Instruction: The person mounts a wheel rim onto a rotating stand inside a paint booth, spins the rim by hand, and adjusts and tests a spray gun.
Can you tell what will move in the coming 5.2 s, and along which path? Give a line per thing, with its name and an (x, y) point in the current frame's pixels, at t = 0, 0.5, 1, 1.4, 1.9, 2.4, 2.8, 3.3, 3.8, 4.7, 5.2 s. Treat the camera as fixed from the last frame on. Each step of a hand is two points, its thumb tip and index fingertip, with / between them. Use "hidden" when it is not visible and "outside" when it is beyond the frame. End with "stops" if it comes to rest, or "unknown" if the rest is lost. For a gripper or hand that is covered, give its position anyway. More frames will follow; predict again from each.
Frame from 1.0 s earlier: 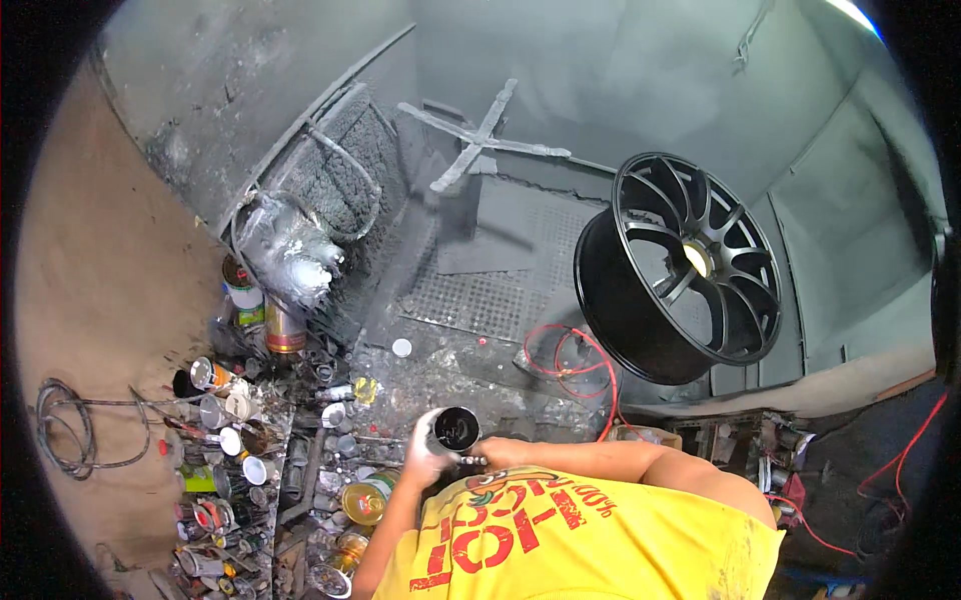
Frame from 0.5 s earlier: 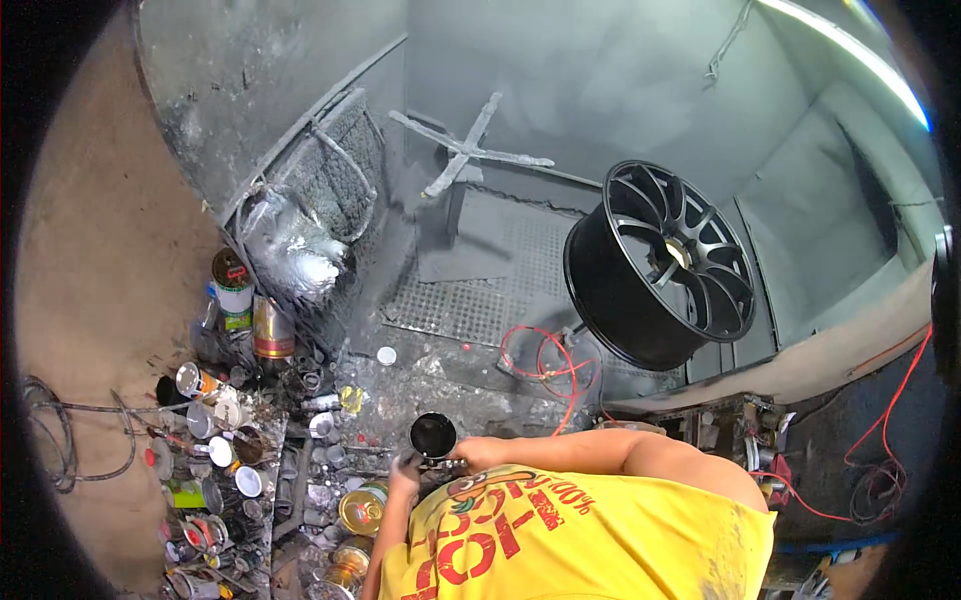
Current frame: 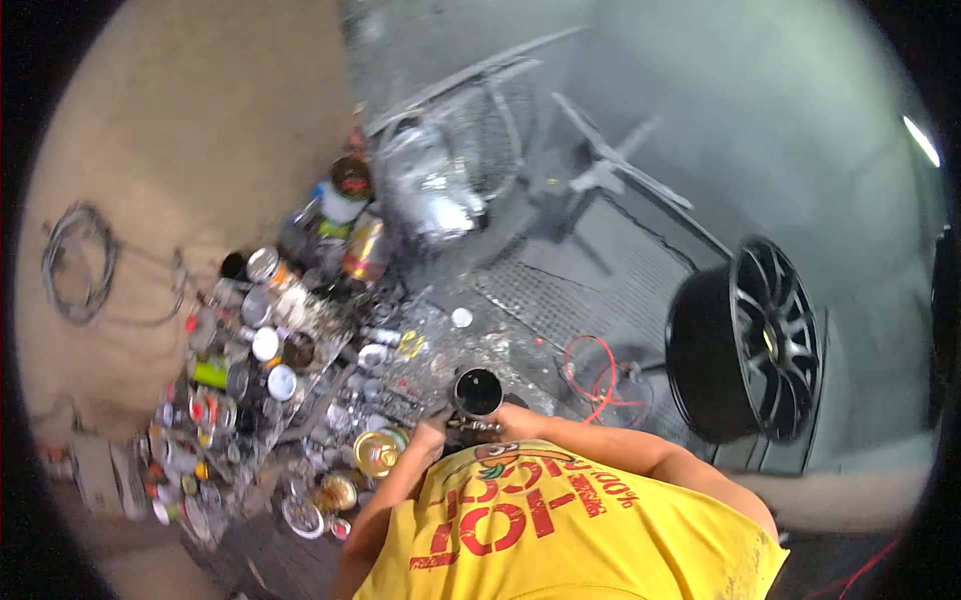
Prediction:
spray gun with paint cup: (476, 405) (483, 175) (435, 137) (435, 140) (426, 149) stops
left hand: (452, 407)/(458, 404) (439, 415)/(437, 414) (469, 477)/(473, 478) (467, 470)/(472, 469) (448, 486)/(439, 486) (559, 465)/(574, 455) (587, 484)/(589, 478) (571, 453)/(565, 452) (430, 515)/(428, 516) (404, 431)/(403, 429) (634, 418)/(635, 414)
right hand: (480, 447)/(463, 432) (461, 202)/(461, 207) (419, 113)/(406, 131) (411, 150)/(428, 154) (454, 392)/(452, 381) (563, 476)/(547, 468) (624, 488)/(611, 479) (618, 449)/(611, 445) (560, 407)/(562, 404) (588, 471)/(586, 464) (627, 481)/(619, 489)

